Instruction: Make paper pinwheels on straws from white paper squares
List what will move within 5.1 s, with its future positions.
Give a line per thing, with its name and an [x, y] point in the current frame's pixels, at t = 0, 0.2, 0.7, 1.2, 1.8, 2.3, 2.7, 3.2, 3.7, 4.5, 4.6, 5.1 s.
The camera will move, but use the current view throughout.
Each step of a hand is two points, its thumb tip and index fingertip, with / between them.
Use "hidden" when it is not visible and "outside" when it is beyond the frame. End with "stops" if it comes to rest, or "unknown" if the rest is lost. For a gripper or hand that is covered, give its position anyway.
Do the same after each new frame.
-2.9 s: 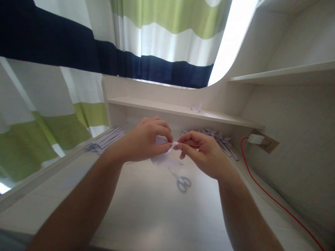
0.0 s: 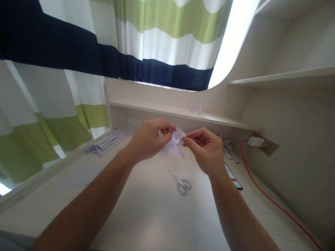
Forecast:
white paper pinwheel: [174, 141] [174, 142] [174, 143] [173, 144] [171, 145] [169, 149] [169, 153] [168, 156] [168, 163] [165, 165] [165, 165] [163, 161]
left hand: [172, 132]/[177, 132] [174, 133]/[178, 134] [176, 135]/[178, 136] [174, 135]/[178, 135] [174, 137]/[178, 138] [173, 141]/[174, 144] [172, 145]/[173, 148] [173, 149]/[172, 147] [171, 156]/[171, 156] [168, 157]/[170, 159] [168, 156]/[170, 159] [167, 151]/[169, 154]
right hand: [183, 138]/[186, 139] [182, 140]/[185, 140] [182, 141]/[185, 140] [182, 141]/[186, 140] [182, 142]/[182, 141] [182, 144]/[179, 143] [182, 147]/[177, 148] [178, 151]/[178, 150] [178, 159]/[178, 155] [174, 159]/[175, 160] [174, 158]/[174, 159] [176, 157]/[175, 158]

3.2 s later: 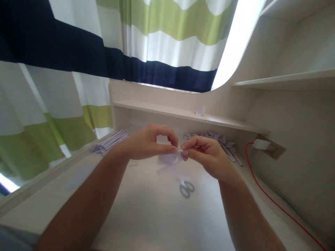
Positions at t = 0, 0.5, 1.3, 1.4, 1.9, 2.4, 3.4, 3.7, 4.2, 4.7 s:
white paper pinwheel: [172, 157] [173, 164] [169, 167] [169, 166] [167, 162] [172, 159] [170, 159] [172, 153] [186, 134] [187, 136]
left hand: [177, 151]/[176, 148] [176, 157]/[176, 157] [172, 158]/[174, 160] [172, 158]/[174, 160] [171, 152]/[174, 155] [172, 148]/[173, 148] [176, 150]/[175, 152] [179, 140]/[179, 139] [181, 139]/[173, 145] [182, 139]/[185, 138]
right hand: [183, 152]/[182, 152] [182, 161]/[183, 156] [178, 161]/[179, 161] [178, 160]/[179, 161] [181, 158]/[179, 160] [184, 152]/[182, 151] [182, 153]/[177, 153] [181, 149]/[182, 147] [196, 136]/[198, 136] [192, 141]/[188, 137]

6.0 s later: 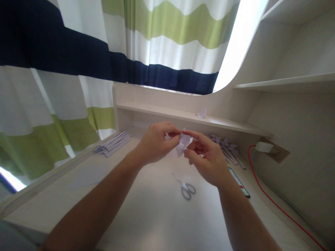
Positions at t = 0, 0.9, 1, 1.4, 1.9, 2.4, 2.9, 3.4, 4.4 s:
white paper pinwheel: [183, 143] [181, 145] [181, 146] [181, 147] [181, 147] [181, 148] [179, 148] stops
left hand: [179, 136]/[185, 137] [181, 135]/[184, 135] [180, 135]/[184, 135] [181, 135]/[182, 136] [181, 135]/[181, 136] [181, 136]/[184, 137] [178, 138]/[182, 140] [177, 139]/[180, 141] [178, 141]/[181, 143]
right hand: [187, 152]/[182, 133] [186, 152]/[183, 135] [186, 152]/[183, 135] [188, 151]/[184, 134] [187, 151]/[182, 136] [188, 150]/[184, 138] [185, 147]/[186, 145] [185, 148]/[186, 147] [186, 150]/[186, 149]

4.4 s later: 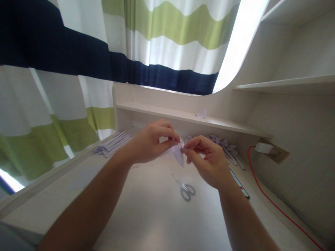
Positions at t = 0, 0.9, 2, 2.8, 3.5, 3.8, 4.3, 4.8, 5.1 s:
white paper pinwheel: [177, 150] [177, 151] [177, 153] [177, 156] [175, 165] [175, 160] [175, 156] [174, 157] [172, 157]
left hand: [177, 142]/[181, 144] [177, 142]/[181, 146] [174, 142]/[177, 145] [178, 145]/[181, 148] [178, 155]/[177, 157] [179, 150]/[178, 152] [185, 132]/[182, 136] [184, 129]/[182, 136] [183, 127]/[182, 134]
right hand: [186, 151]/[186, 150] [186, 150]/[185, 151] [184, 150]/[186, 151] [183, 153]/[185, 152] [182, 162]/[185, 160] [182, 159]/[184, 154] [183, 154]/[184, 149] [184, 155]/[176, 152] [183, 155]/[176, 153]

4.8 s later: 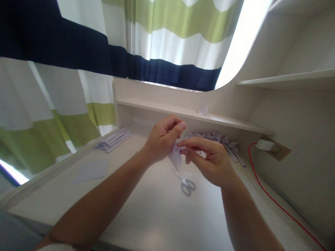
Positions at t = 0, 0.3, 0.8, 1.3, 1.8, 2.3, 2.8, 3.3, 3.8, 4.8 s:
white paper pinwheel: [175, 153] [173, 153] [187, 134] [192, 131] [195, 133] stops
left hand: [186, 125]/[183, 132] [184, 122]/[183, 130] [176, 123]/[177, 123] [188, 128]/[187, 124] [191, 137]/[190, 127] [192, 135]/[192, 126] [189, 130]/[194, 124] [189, 132]/[197, 126] [192, 130]/[196, 128] [191, 129]/[194, 131]
right hand: [185, 151]/[178, 147] [184, 151]/[178, 149] [197, 135]/[196, 132] [199, 132]/[200, 129] [199, 134]/[199, 130] [199, 135]/[199, 131] [199, 137]/[202, 132] [202, 140]/[199, 134] stops

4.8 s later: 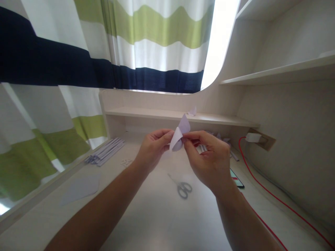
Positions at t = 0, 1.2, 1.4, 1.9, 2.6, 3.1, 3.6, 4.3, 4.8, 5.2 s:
right hand: [187, 140]/[182, 138] [179, 140]/[182, 134] [180, 139]/[181, 137] [182, 137]/[181, 141] [182, 137]/[181, 143] [180, 138]/[180, 143] [183, 134]/[177, 138] [181, 137]/[179, 140] stops

